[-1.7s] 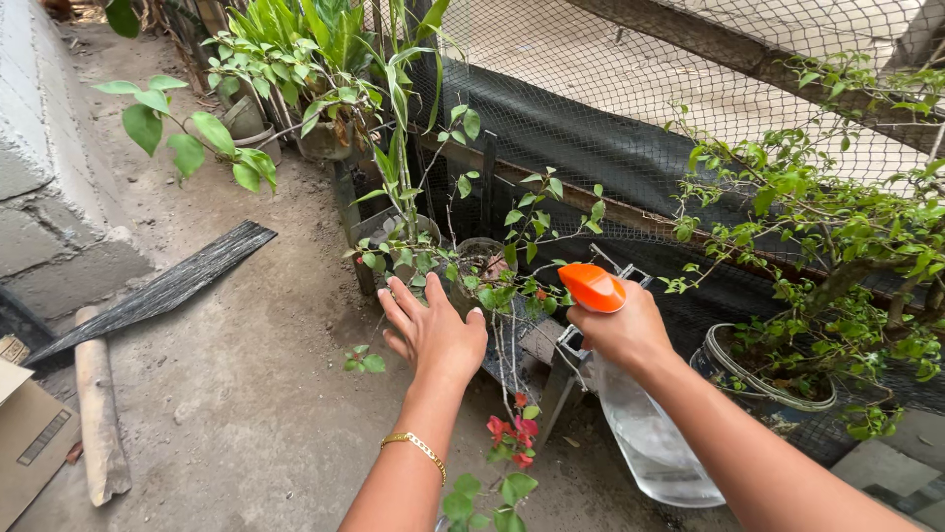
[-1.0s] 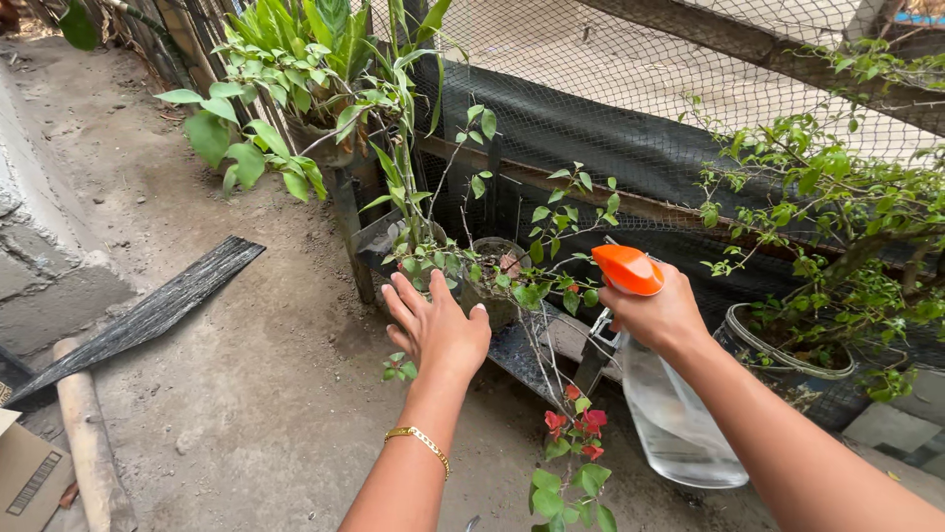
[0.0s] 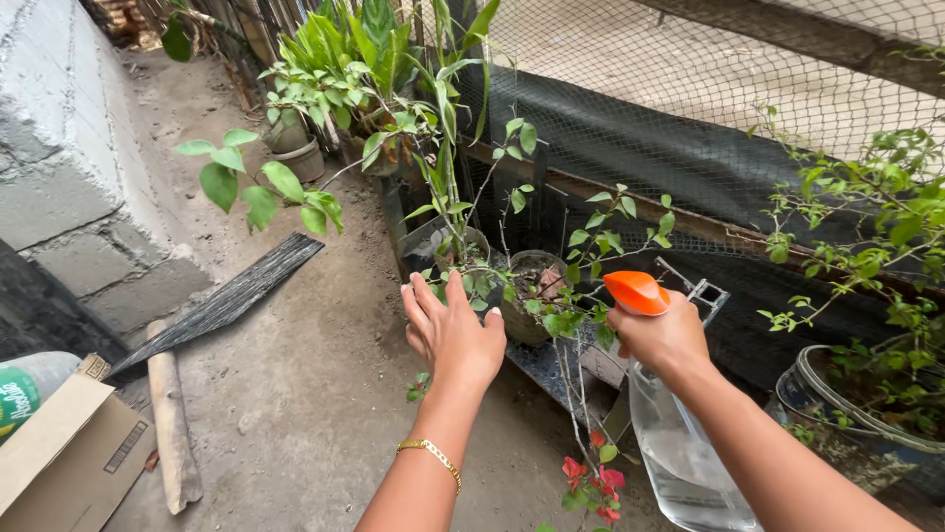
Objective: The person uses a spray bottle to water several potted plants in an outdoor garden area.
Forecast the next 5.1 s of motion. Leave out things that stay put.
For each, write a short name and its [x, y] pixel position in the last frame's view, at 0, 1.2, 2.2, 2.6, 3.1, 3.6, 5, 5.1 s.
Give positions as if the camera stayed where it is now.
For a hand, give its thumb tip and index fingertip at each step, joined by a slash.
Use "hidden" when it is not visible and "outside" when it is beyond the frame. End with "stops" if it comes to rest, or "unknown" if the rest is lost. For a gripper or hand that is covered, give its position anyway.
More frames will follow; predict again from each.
clear spray bottle with orange nozzle: [672, 421] [538, 295] [533, 296] [536, 292] [535, 291] [535, 297] [525, 293] [524, 293]
left hand: [493, 316]/[449, 273] [438, 268]/[396, 233] [434, 270]/[392, 234] [435, 265]/[392, 230] [434, 264]/[387, 228] [430, 265]/[385, 228] stops
right hand: [614, 313]/[619, 317] [490, 210]/[499, 209] [480, 216]/[489, 212] [484, 212]/[493, 211] [485, 205]/[491, 207] [484, 215]/[491, 216] [480, 208]/[489, 210] [478, 209]/[486, 208]

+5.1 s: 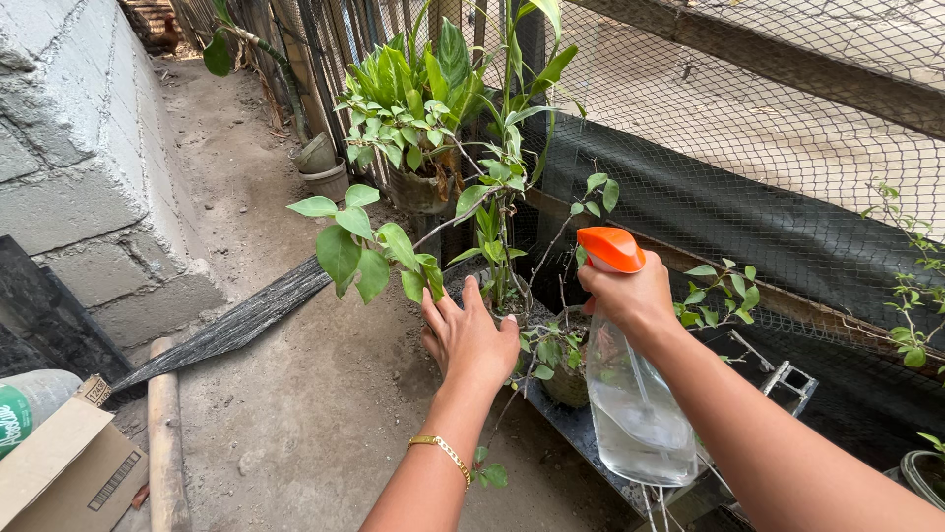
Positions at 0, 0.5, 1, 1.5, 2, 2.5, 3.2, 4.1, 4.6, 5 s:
clear spray bottle with orange nozzle: [631, 371] [627, 371] [644, 423] [666, 468] [710, 526] outside outside [744, 530] [740, 517] [712, 487]
left hand: [511, 324]/[464, 278] [509, 325]/[465, 280] [518, 335]/[480, 287] [540, 348]/[509, 295] [572, 365]/[542, 312] [632, 401]/[595, 339] [672, 415]/[629, 348] [636, 376]/[606, 315] [642, 366]/[613, 306] [625, 364]/[597, 303]
right hand: [583, 271]/[589, 270] [579, 271]/[586, 273] [596, 315]/[598, 314] [635, 349]/[644, 345] [678, 396]/[683, 391] [753, 432]/[756, 438] [766, 440]/[769, 435] [709, 407]/[715, 391] [712, 389]/[714, 373] [683, 381]/[684, 353]

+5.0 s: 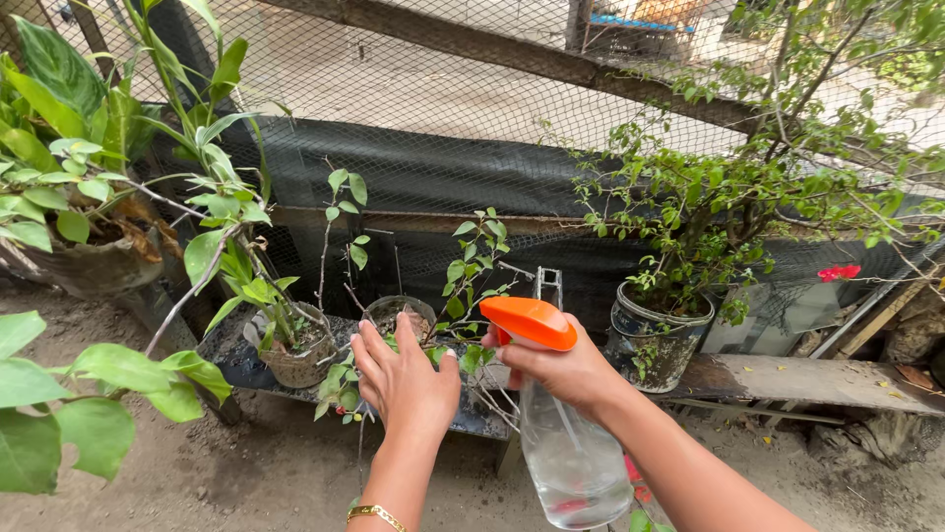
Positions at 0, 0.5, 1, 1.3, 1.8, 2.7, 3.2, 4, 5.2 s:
clear spray bottle with orange nozzle: [561, 424] [532, 423] [514, 436] [508, 423] [574, 409] [660, 394] [700, 381] [870, 381] [877, 411]
left hand: [448, 358]/[396, 315] [422, 372]/[367, 330] [399, 369]/[342, 331] [399, 372]/[341, 334] [432, 359]/[376, 324] [514, 350]/[459, 309] [549, 326]/[495, 286] [708, 303]/[660, 250] [745, 304]/[707, 241]
right hand: [502, 351]/[491, 325] [468, 356]/[463, 336] [449, 364]/[448, 347] [452, 352]/[450, 330] [506, 341]/[505, 331] [591, 326]/[587, 315] [637, 310]/[630, 292] [838, 277]/[839, 274] [902, 297]/[903, 295]

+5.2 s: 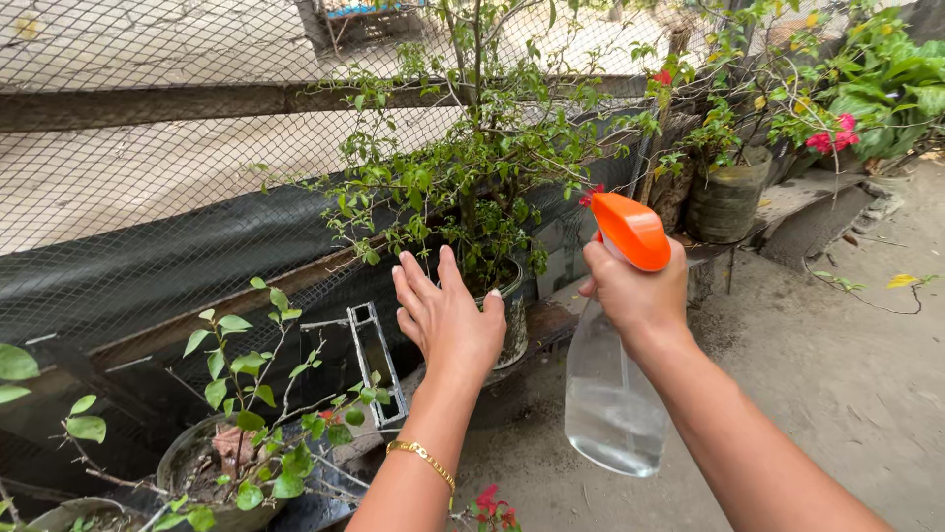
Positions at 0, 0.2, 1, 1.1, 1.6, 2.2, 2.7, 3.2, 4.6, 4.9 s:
clear spray bottle with orange nozzle: [614, 355] [609, 353] [619, 340] [619, 334] [616, 331] [598, 324] [588, 324] [558, 297] [425, 358] [427, 349]
left hand: [495, 297]/[438, 250] [492, 297]/[438, 250] [498, 292]/[446, 246] [499, 292]/[446, 248] [501, 293]/[452, 250] [493, 289]/[444, 250] [486, 286]/[435, 249] [543, 291]/[511, 212] [435, 281]/[409, 259] [435, 273]/[411, 252]
right hand: [590, 246]/[592, 241] [587, 250]/[595, 238] [603, 233]/[609, 224] [609, 230]/[616, 219] [603, 226]/[611, 216] [569, 228]/[572, 220] [551, 236]/[553, 228] [518, 219]/[536, 207] [576, 251]/[604, 200] [569, 260]/[600, 202]

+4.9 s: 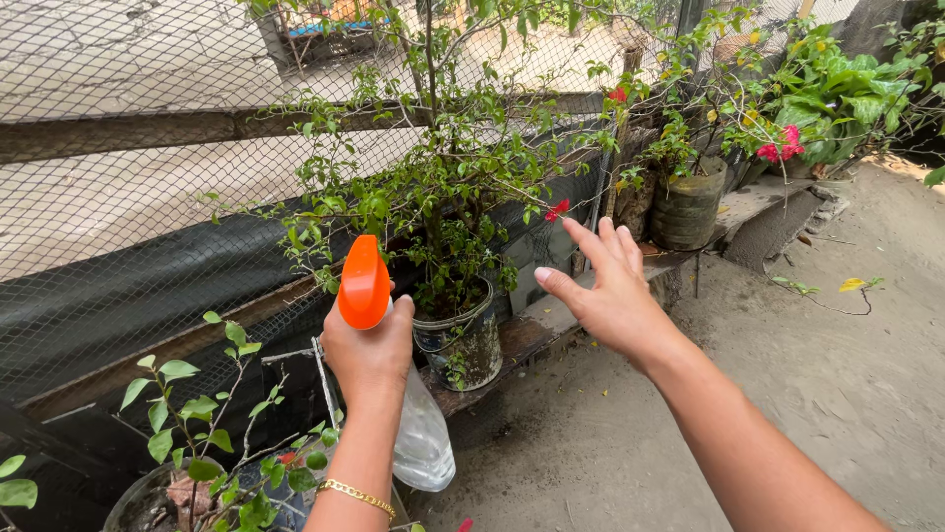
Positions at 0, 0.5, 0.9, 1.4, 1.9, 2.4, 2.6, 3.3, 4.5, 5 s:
clear spray bottle with orange nozzle: [399, 378] [424, 360] [436, 359] [444, 368] [443, 372] [443, 376] [443, 381] [440, 380] [419, 432] [407, 452]
left hand: [404, 299]/[378, 279] [438, 279]/[421, 263] [459, 280]/[434, 265] [468, 289]/[447, 262] [476, 296]/[455, 262] [470, 303]/[449, 269] [469, 307]/[443, 272] [464, 303]/[445, 272] [445, 348]/[426, 309] [429, 367]/[406, 327]
right hand: [539, 279]/[566, 219] [528, 286]/[559, 218] [535, 291]/[569, 224] [541, 291]/[575, 227] [536, 296]/[570, 232] [535, 299]/[570, 236] [535, 303]/[570, 240] [532, 308]/[565, 243] [511, 366]/[544, 288] [499, 389]/[531, 310]

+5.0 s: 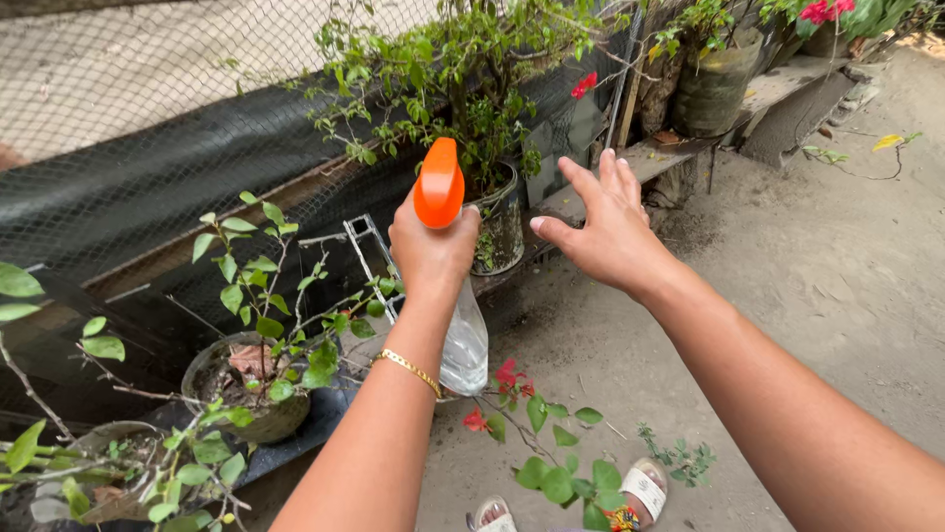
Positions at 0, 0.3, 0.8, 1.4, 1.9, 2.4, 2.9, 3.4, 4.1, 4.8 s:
clear spray bottle with orange nozzle: [453, 287] [459, 287] [457, 289] [454, 284] [450, 285] [447, 273] [463, 267] [467, 266] [470, 277] [512, 253]
left hand: [471, 210]/[447, 175] [474, 210]/[455, 182] [470, 215]/[445, 185] [465, 211]/[443, 186] [458, 210]/[439, 180] [457, 189]/[437, 160] [489, 185]/[462, 150] [496, 182]/[465, 153] [493, 192]/[475, 170] [523, 169]/[505, 156]
right hand: [536, 229]/[566, 158] [541, 227]/[566, 157] [545, 224]/[568, 157] [535, 220]/[559, 152] [536, 211]/[562, 143] [538, 197]/[564, 127] [542, 193]/[569, 122] [546, 196]/[574, 127] [545, 204]/[571, 135] [582, 198]/[596, 136]

